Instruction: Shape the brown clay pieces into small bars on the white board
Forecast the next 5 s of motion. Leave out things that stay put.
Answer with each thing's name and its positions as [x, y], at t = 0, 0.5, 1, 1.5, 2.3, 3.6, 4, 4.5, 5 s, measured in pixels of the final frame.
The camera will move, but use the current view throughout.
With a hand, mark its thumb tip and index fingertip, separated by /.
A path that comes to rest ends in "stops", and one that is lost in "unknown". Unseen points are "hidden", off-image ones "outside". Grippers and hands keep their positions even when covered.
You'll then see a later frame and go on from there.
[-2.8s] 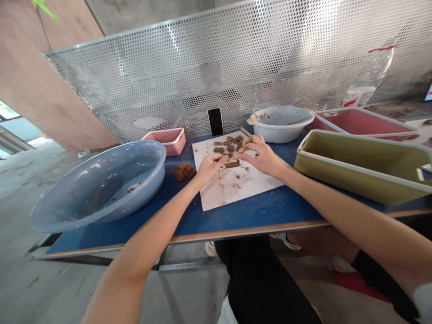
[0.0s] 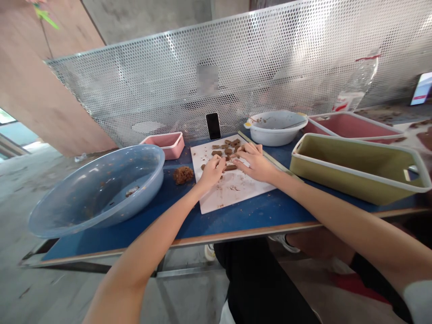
left hand: [227, 155]/[222, 169] [232, 161]/[228, 167] [233, 161]/[231, 167] [231, 155]/[234, 164] [229, 153]/[233, 166] [228, 154]/[227, 162] [233, 161]/[230, 168] [232, 158]/[223, 176] [225, 154]/[227, 173]
right hand: [234, 161]/[231, 160] [232, 164]/[230, 161] [235, 163]/[231, 161] [230, 163]/[233, 162] [231, 160]/[230, 163] [238, 156]/[231, 155] [232, 163]/[228, 159] [230, 165]/[231, 165] [235, 160]/[240, 169]

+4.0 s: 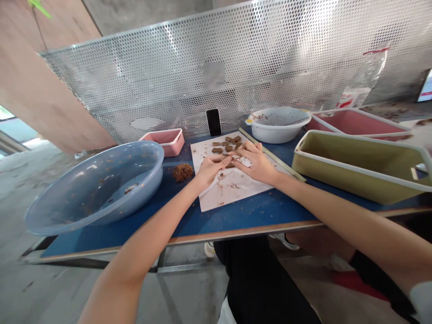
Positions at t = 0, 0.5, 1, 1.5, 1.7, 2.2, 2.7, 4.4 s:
left hand: [233, 158]/[230, 165] [233, 155]/[224, 173] [225, 151]/[227, 171] [222, 151]/[231, 163] [224, 151]/[232, 163] [224, 151]/[230, 164] [235, 159]/[233, 167] [225, 167]/[234, 163]
right hand: [233, 161]/[229, 156] [231, 163]/[232, 162] [236, 157]/[241, 166] [233, 161]/[237, 166] [232, 162]/[236, 167] [235, 156]/[240, 163] [233, 163]/[234, 161] unknown

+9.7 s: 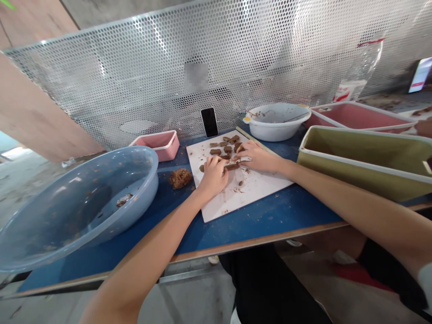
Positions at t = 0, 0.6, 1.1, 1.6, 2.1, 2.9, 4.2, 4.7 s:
small brown clay piece: hidden hidden hidden hidden hidden hidden [243, 162] [244, 152]
right hand: [238, 162]/[233, 162] [242, 160]/[236, 162] [243, 159]/[237, 162] [242, 161]/[236, 163] [241, 161]/[237, 163] [241, 172]/[239, 171] [240, 159]/[242, 165] [241, 156]/[241, 157]

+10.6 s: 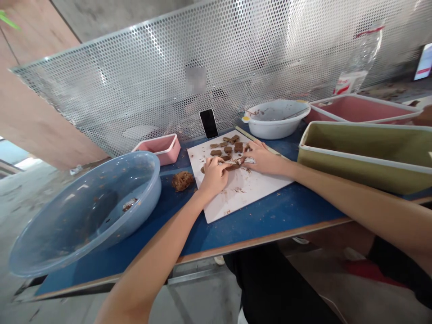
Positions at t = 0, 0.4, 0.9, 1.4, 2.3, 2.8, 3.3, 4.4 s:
small brown clay piece: [242, 160] [256, 136] [334, 127] hidden hidden hidden hidden hidden
right hand: [241, 164]/[242, 164] [250, 144]/[251, 141] [331, 128]/[334, 128] unknown

